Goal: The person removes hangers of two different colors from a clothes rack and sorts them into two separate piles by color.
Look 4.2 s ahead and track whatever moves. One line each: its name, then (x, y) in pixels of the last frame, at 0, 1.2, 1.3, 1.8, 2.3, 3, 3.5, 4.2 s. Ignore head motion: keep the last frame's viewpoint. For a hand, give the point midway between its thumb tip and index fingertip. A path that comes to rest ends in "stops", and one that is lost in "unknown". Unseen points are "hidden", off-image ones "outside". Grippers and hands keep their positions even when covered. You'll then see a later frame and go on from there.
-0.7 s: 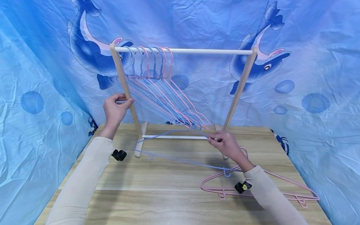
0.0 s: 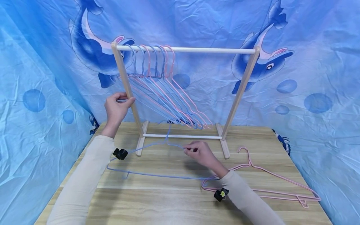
blue hanger: (167, 142) (153, 155) (153, 156) (152, 158) (152, 160) stops
right hand: (180, 150) (164, 161) (164, 162) (164, 164) (163, 166) (163, 167) (164, 164) (167, 150)

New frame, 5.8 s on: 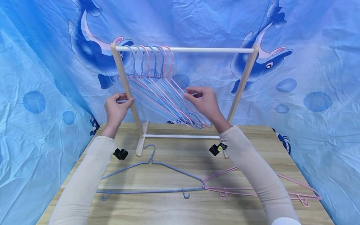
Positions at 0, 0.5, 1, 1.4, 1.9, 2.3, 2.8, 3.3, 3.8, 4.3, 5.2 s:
pink hanger: (170, 77) (171, 78) (173, 77) (176, 73) (191, 71) (203, 80) (216, 92) (227, 101) (235, 110) (245, 122) (253, 143)
right hand: (182, 92) (180, 95) (183, 91) (188, 87) (205, 86) (218, 94) (231, 106) (241, 116) (252, 125) (262, 136) (273, 156)

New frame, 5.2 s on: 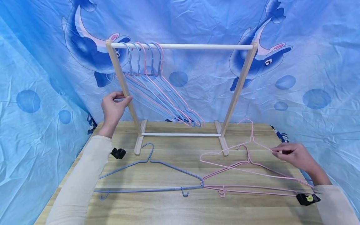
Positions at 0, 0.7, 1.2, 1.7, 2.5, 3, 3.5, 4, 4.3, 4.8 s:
pink hanger: (252, 141) (254, 156) (251, 160) (249, 161) stops
right hand: (272, 154) (275, 166) (271, 170) (266, 170) (263, 172) (263, 167) (252, 136) (225, 109) (207, 99) (183, 92)

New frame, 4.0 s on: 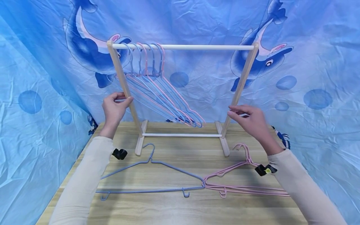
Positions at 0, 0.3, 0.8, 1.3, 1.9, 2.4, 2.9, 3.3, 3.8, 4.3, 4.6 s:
pink hanger: (163, 76) (163, 76) (163, 76) (163, 76) (164, 76) (165, 75) (168, 71) (177, 70) (192, 71) (205, 76) (213, 82)
right hand: (226, 110) (208, 100) (184, 93) (172, 90) (172, 91) (173, 90) (178, 85) (188, 84) (203, 86) (218, 91) (228, 97)

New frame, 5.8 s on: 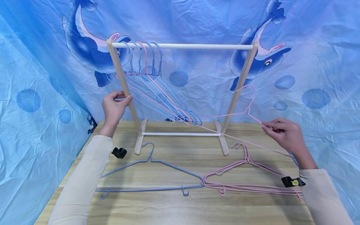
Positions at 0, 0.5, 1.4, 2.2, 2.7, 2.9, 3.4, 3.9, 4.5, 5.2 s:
pink hanger: (247, 112) (251, 130) (253, 155) (250, 161) stops
right hand: (263, 128) (269, 144) (272, 166) (268, 168) (266, 170) (266, 169) (265, 167) (257, 146) (225, 107) (181, 88)

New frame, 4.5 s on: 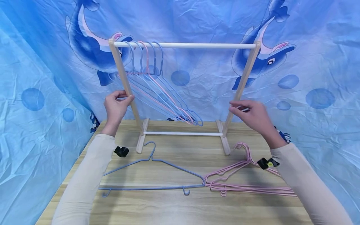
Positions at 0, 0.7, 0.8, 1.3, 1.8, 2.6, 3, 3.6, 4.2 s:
blue hanger: (161, 74) (161, 74) (161, 74) (161, 74) (162, 74) (167, 69) (177, 65) (195, 76) (202, 89)
right hand: (227, 106) (183, 88) (179, 87) (169, 87) (169, 87) (176, 81) (186, 77) (205, 87) (212, 101)

